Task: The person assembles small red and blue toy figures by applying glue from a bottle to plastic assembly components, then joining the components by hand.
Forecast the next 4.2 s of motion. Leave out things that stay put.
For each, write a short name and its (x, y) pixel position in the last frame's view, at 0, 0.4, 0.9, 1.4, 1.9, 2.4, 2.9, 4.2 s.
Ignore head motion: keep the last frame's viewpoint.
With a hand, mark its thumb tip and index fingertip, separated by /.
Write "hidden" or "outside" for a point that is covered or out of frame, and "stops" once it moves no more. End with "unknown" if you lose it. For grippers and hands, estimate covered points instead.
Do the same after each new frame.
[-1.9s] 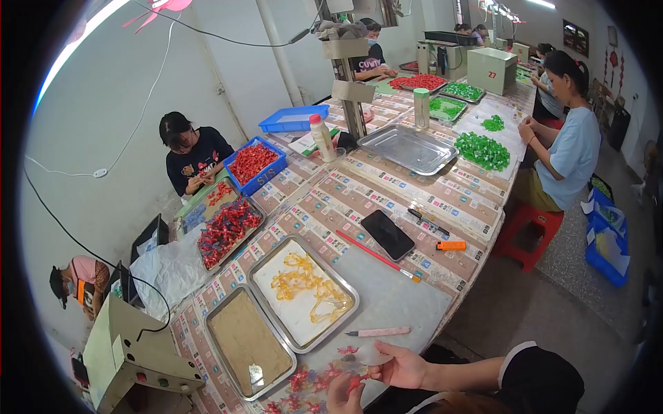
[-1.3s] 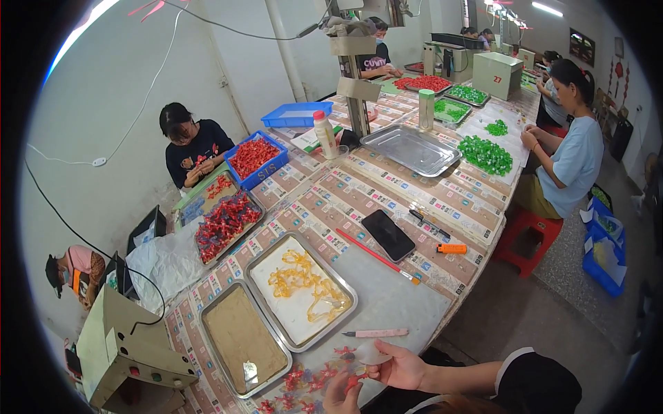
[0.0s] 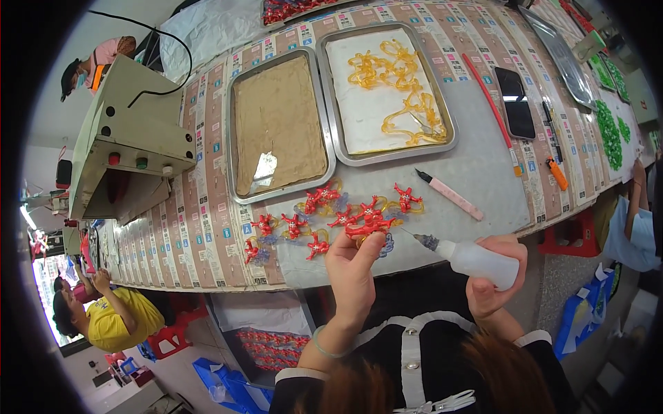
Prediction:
translucent white glue bottle: (477, 262) (469, 261) (468, 261) (471, 264) (474, 267) (470, 264) (472, 261) (495, 167)
red toy figure with blue base: (371, 228) (372, 229) (372, 231) (374, 232) (373, 231) (374, 234) (373, 233) (405, 238)
left hand: (379, 237)/(372, 223) (381, 236)/(370, 229) (383, 239)/(370, 232) (384, 240)/(372, 234) (384, 239)/(372, 233) (385, 240)/(374, 235) (385, 240)/(374, 234) (406, 245)/(407, 242)
right hand: (475, 289)/(494, 246) (459, 286)/(484, 248) (457, 287)/(482, 247) unknown

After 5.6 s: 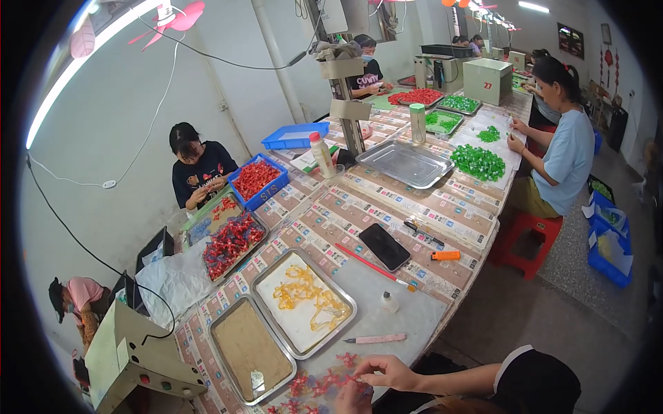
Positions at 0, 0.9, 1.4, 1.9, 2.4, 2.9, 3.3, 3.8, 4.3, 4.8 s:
red toy figure with blue base: (358, 381) (366, 386) (372, 391) (371, 386) (371, 383) (367, 382) (367, 384) (371, 387) (351, 390) (345, 377)
left hand: (351, 380)/(354, 379) (363, 386)/(371, 382) (366, 393)/(375, 388) (368, 388)/(378, 383) (368, 386)/(378, 382) (365, 384)/(375, 376) (362, 384)/(374, 384) (364, 392)/(372, 387) (350, 392)/(356, 391) (345, 380)/(351, 381)
right hand: (363, 380)/(356, 376) (378, 382)/(371, 378) (384, 388)/(378, 385) (383, 383)/(377, 380) (383, 381)/(377, 377) (376, 380)/(372, 377) (370, 377)/(364, 374) (374, 386)/(370, 384) (365, 384)/(358, 382) (359, 371)/(354, 370)

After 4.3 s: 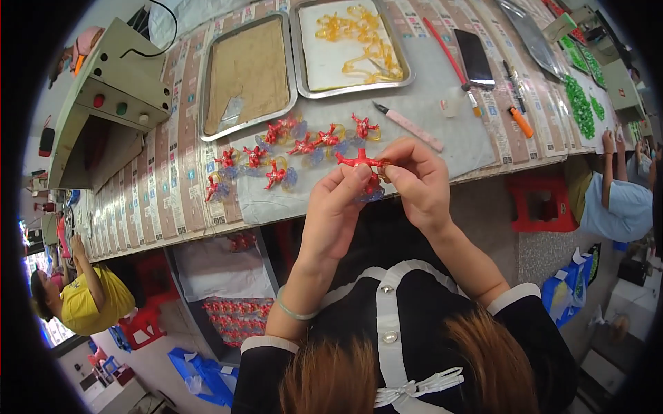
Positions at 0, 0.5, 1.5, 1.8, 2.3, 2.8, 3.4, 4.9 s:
red toy figure with blue base: (364, 165) (358, 147) (352, 142) (357, 148) (356, 145) (358, 141) (357, 142) (382, 151)
left hand: (359, 168)/(367, 173) (356, 149)/(361, 157) (353, 146)/(354, 143) (351, 148)/(353, 144) (353, 151)/(350, 142) (344, 141)/(351, 132) (353, 148)/(342, 133) (331, 167)/(324, 151)
right hand: (389, 168)/(383, 158) (383, 149)/(376, 144) (381, 149)/(382, 128) (381, 144)/(383, 131) (381, 144)/(385, 129) (368, 165)/(375, 131) (371, 163)/(373, 134) (382, 163)/(382, 144)

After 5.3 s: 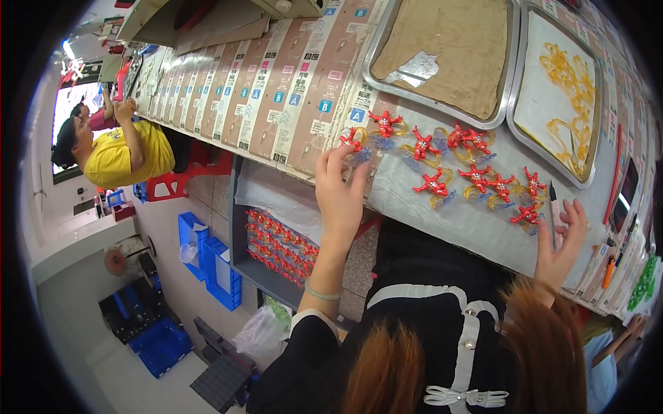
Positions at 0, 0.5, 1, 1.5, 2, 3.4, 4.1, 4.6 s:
red toy figure with blue base: (352, 143) (429, 220) (452, 241) (444, 246) (352, 206) (394, 193) hidden hidden
red toy figure with blue base: (386, 124) (386, 124) (386, 124) (386, 124) (386, 124) (386, 124) (384, 120) (416, 178)
left hand: (359, 165)/(352, 153) (404, 231)/(421, 221) (432, 257)/(438, 225) (408, 254)/(444, 235) (354, 233)/(364, 182) (394, 224)/(351, 172) (386, 149)/(384, 139) (397, 211)/(404, 200)
right hand: (547, 219)/(565, 204) (448, 221)/(439, 194) (460, 252)/(466, 240) (457, 252)/(463, 243) (385, 160)/(382, 137) (407, 206)/(408, 179) (441, 178)/(442, 159) (438, 188)/(441, 179)

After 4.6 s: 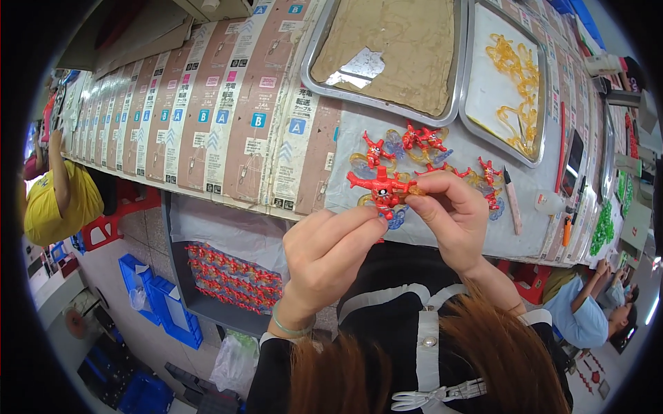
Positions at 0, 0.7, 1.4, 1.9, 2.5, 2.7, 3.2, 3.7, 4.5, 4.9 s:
red toy figure with blue base: hidden hidden (346, 314) (231, 249) hidden hidden hidden hidden hidden hidden
red toy figure with blue base: (383, 190) (408, 200) (369, 246) (211, 220) (237, 197) hidden hidden hidden hidden hidden
red toy figure with blue base: (374, 151) (374, 151) (374, 151) (374, 151) (374, 151) (374, 151) (374, 151) (367, 186) (415, 218) (429, 225)
left hand: (367, 230)/(378, 220) (395, 238)/(381, 193) (343, 286)/(350, 242) (215, 235)/(214, 226) (239, 198)/(239, 199) (222, 197)/(221, 191) (217, 206)/(212, 202) (347, 229)/(339, 196) (406, 253)/(411, 220) (425, 261)/(407, 211)
right hand: (410, 198)/(412, 189) (427, 216)/(436, 205) (375, 281)/(387, 276) (371, 264)/(368, 253) (370, 256)/(366, 250) (373, 251)/(369, 246) (378, 224)/(381, 210) (378, 228)/(375, 220) (452, 236)/(458, 212) (449, 228)/(450, 208)

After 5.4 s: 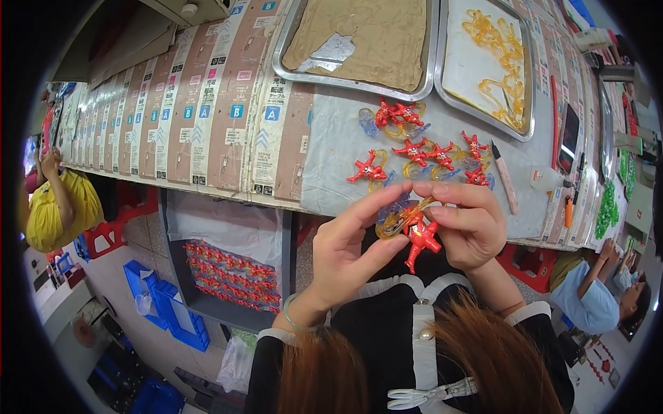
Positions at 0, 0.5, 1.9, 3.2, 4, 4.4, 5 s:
red toy figure with blue base: (418, 234) (334, 234) (357, 242) hidden hidden (219, 208) (193, 197)
red toy figure with blue base: (384, 115) (384, 115) (371, 173) (396, 220) (200, 214) (208, 189) hidden
left hand: (402, 244)/(395, 186) (309, 199)/(327, 194) (354, 202)/(372, 189) (369, 215)/(367, 195) (215, 231)/(202, 215) (203, 189)/(209, 188) (180, 196)/(178, 189)
right hand: (428, 218)/(433, 212) (386, 146)/(394, 129) (406, 185)/(411, 153) (411, 213)/(410, 201) (349, 218)/(337, 182) (387, 195)/(380, 159) (394, 186)/(386, 163)

